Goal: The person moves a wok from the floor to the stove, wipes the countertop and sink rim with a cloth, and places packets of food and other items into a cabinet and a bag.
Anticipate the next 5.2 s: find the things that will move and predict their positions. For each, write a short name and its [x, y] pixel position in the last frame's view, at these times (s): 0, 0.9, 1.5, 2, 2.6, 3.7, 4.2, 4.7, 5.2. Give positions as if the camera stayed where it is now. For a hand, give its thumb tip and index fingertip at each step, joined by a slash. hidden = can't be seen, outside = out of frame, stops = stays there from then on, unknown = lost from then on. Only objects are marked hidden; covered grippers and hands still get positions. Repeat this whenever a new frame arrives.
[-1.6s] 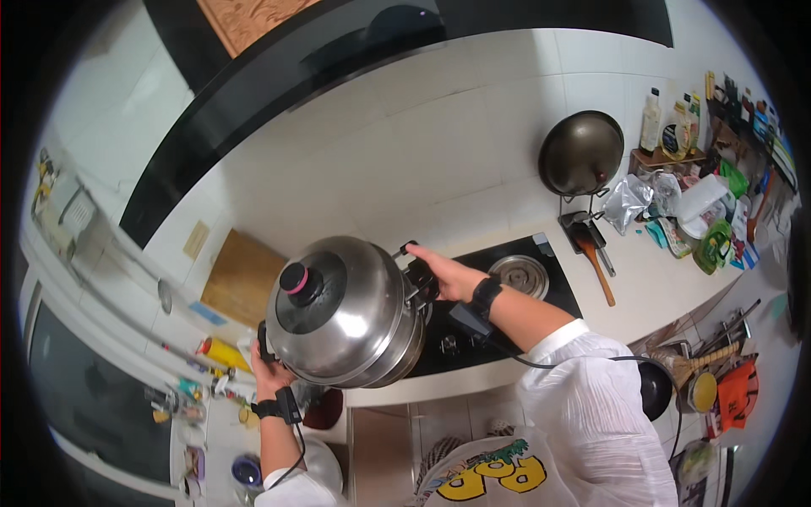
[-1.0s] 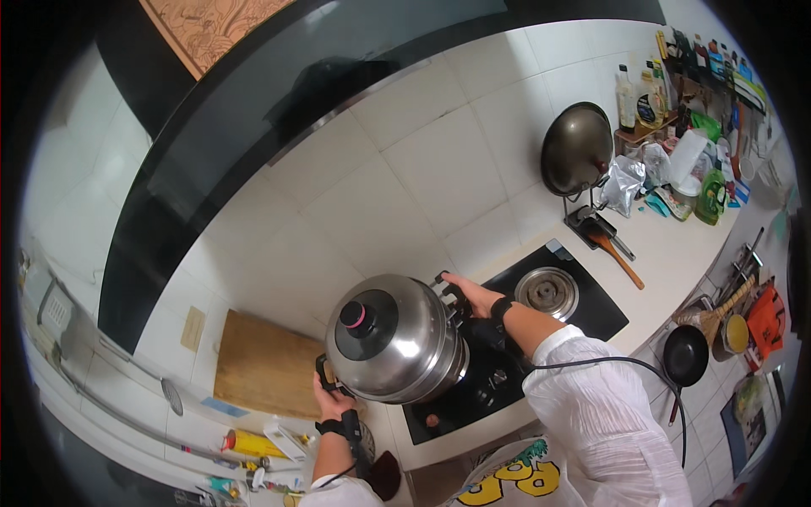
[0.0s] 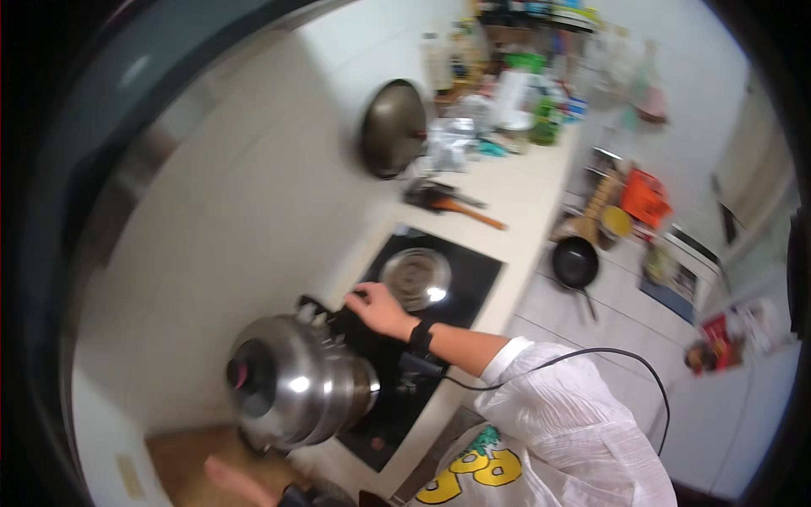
black wok with red handle: [575, 262] [575, 262] [581, 264] [613, 277] [647, 308] [681, 287] [674, 284] [663, 282] [666, 273]
black wok support ring: hidden hidden hidden [574, 276] [575, 277] [565, 203] [419, 271] [416, 276] [417, 277]
left hand: [222, 461]/[208, 456] [585, 304]/[582, 307] [566, 310]/[569, 316] [563, 304]/[561, 307] [570, 293]/[567, 295] [566, 248]/[565, 258] [419, 306]/[415, 315] [426, 302]/[423, 309] [430, 303]/[411, 313]
right hand: [350, 300]/[360, 286] [625, 326]/[630, 328] [587, 309]/[591, 315] [623, 342]/[627, 347] [649, 372]/[650, 378] [662, 325]/[662, 331] [663, 313]/[664, 320] [654, 316]/[655, 322] [660, 332]/[660, 339]

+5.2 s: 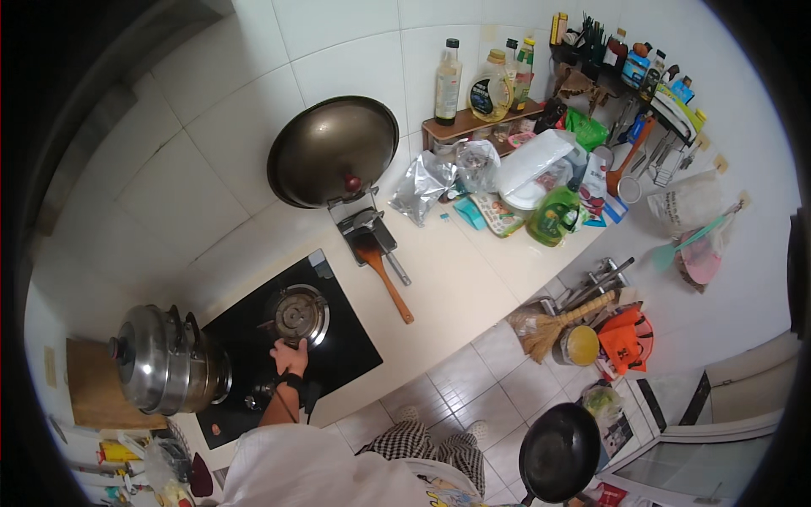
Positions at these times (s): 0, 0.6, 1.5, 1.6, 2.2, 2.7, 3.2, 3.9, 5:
black wok with red handle: [559, 452] [497, 375] hidden hidden hidden hidden hidden hidden hidden
left hand: [302, 342]/[282, 341] [438, 501]/[433, 489] outside outside outside outside unknown
right hand: [518, 492]/[515, 495] [553, 463]/[561, 463] outside outside outside outside unknown

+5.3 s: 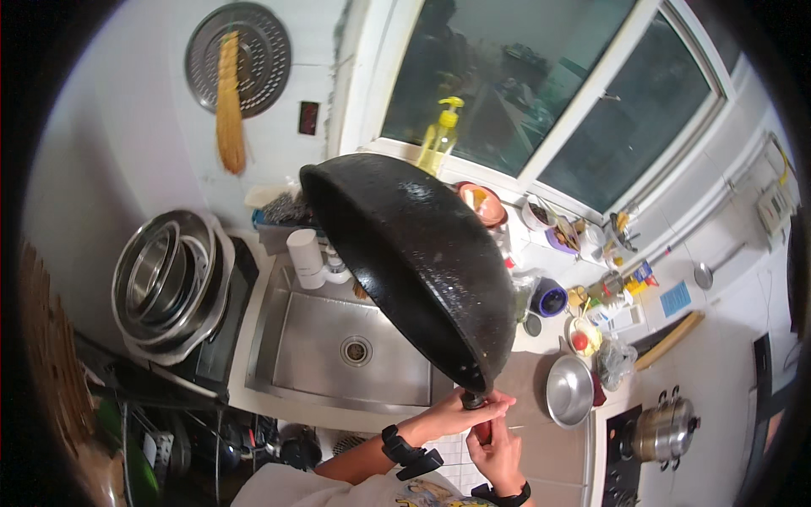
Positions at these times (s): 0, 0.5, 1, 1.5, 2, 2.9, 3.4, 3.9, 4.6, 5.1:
black wok with red handle: [412, 264] [469, 285] [617, 416] [633, 442] [582, 365] [462, 331] [467, 333] [470, 334] [480, 339] [551, 476]
left hand: [503, 408]/[512, 406] [508, 438]/[511, 441] outside outside [541, 486]/[534, 487] [458, 467]/[443, 463] [462, 462]/[448, 457] [466, 461]/[452, 456] [453, 439]/[442, 436] [483, 474]/[470, 482]
right hand: [473, 433]/[486, 417] [469, 464]/[485, 444] outside outside outside/[524, 496] [529, 391]/[546, 374] [519, 382]/[529, 372] [515, 383]/[521, 378] [582, 450]/[578, 441] outside

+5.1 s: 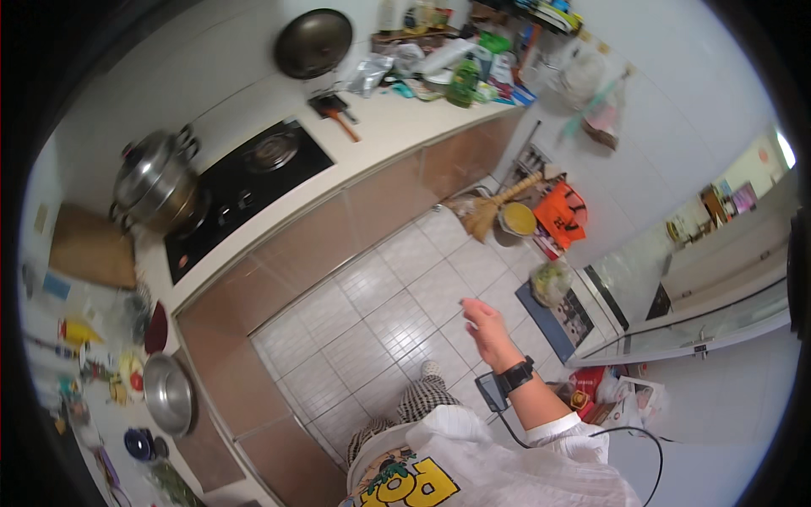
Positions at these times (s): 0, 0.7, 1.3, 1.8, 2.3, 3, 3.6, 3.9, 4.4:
black wok with red handle: [202, 492] [293, 261] [410, 176] [432, 187] [452, 198] [355, 158] [260, 121] [258, 126] [267, 126]
left hand: outside [324, 331]/[325, 355] [457, 217]/[459, 226] [488, 206]/[492, 212] [485, 216]/[491, 223] [435, 246]/[439, 252] [286, 167]/[288, 175] [281, 164]/[281, 169] [287, 157]/[288, 168]
right hand: [466, 306]/[462, 303] [594, 260]/[592, 263] [579, 277]/[577, 280] [577, 280]/[577, 282] [574, 285]/[574, 286] [541, 252]/[540, 255] [530, 291]/[536, 295] [528, 291]/[532, 299] [523, 256]/[522, 259]

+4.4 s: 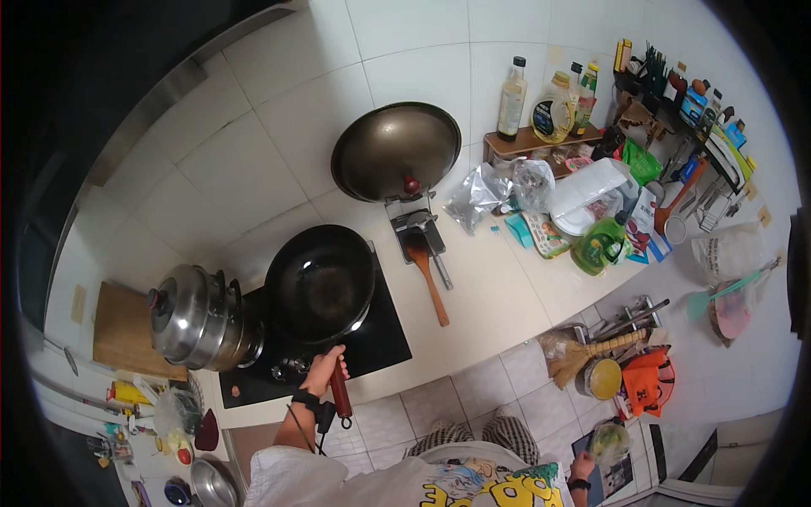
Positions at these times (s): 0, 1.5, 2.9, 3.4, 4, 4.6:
dark red cloth: [207, 431] [207, 431] outside [407, 377] [379, 268] [441, 394]
left hand: [343, 348]/[344, 358] outside outside [357, 496]/[344, 477] outside/[372, 503] [381, 473]/[375, 466]
right hand: [579, 454]/[577, 454] [249, 485]/[241, 479] outside [409, 370]/[419, 354] [362, 268]/[364, 251] [445, 394]/[434, 383]

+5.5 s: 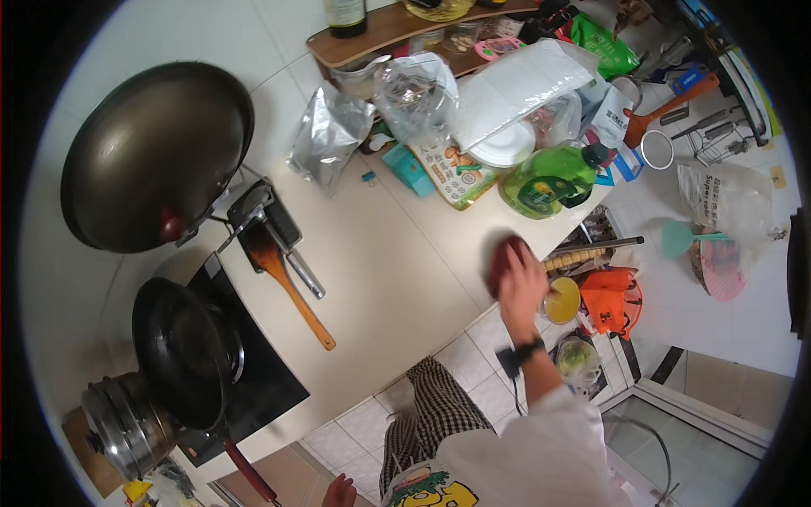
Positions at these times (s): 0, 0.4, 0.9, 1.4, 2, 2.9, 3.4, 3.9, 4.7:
dark red cloth: [504, 265] [534, 259] [404, 324] [348, 304] stops
large green oil bottle: [550, 181] [550, 181] [550, 181] [550, 181] [541, 200] outside outside outside outside
clear plastic zip bag: [416, 98] [416, 98] [416, 98] [416, 98] [403, 100] [307, 182] [266, 162] [360, 134] [613, 257]
left hand: [351, 489]/[346, 477] [351, 486]/[344, 473] [364, 482]/[355, 467] [379, 407]/[363, 389] [408, 147]/[366, 158] [338, 281]/[342, 262] [338, 258]/[361, 254] [387, 248]/[412, 256] [426, 285]/[433, 288]
right hand: [507, 274]/[512, 249] [538, 263]/[548, 245] [394, 336]/[395, 313] [474, 270]/[496, 245] [559, 233]/[554, 219] outside outside [452, 178]/[431, 95] [601, 296]/[603, 285]

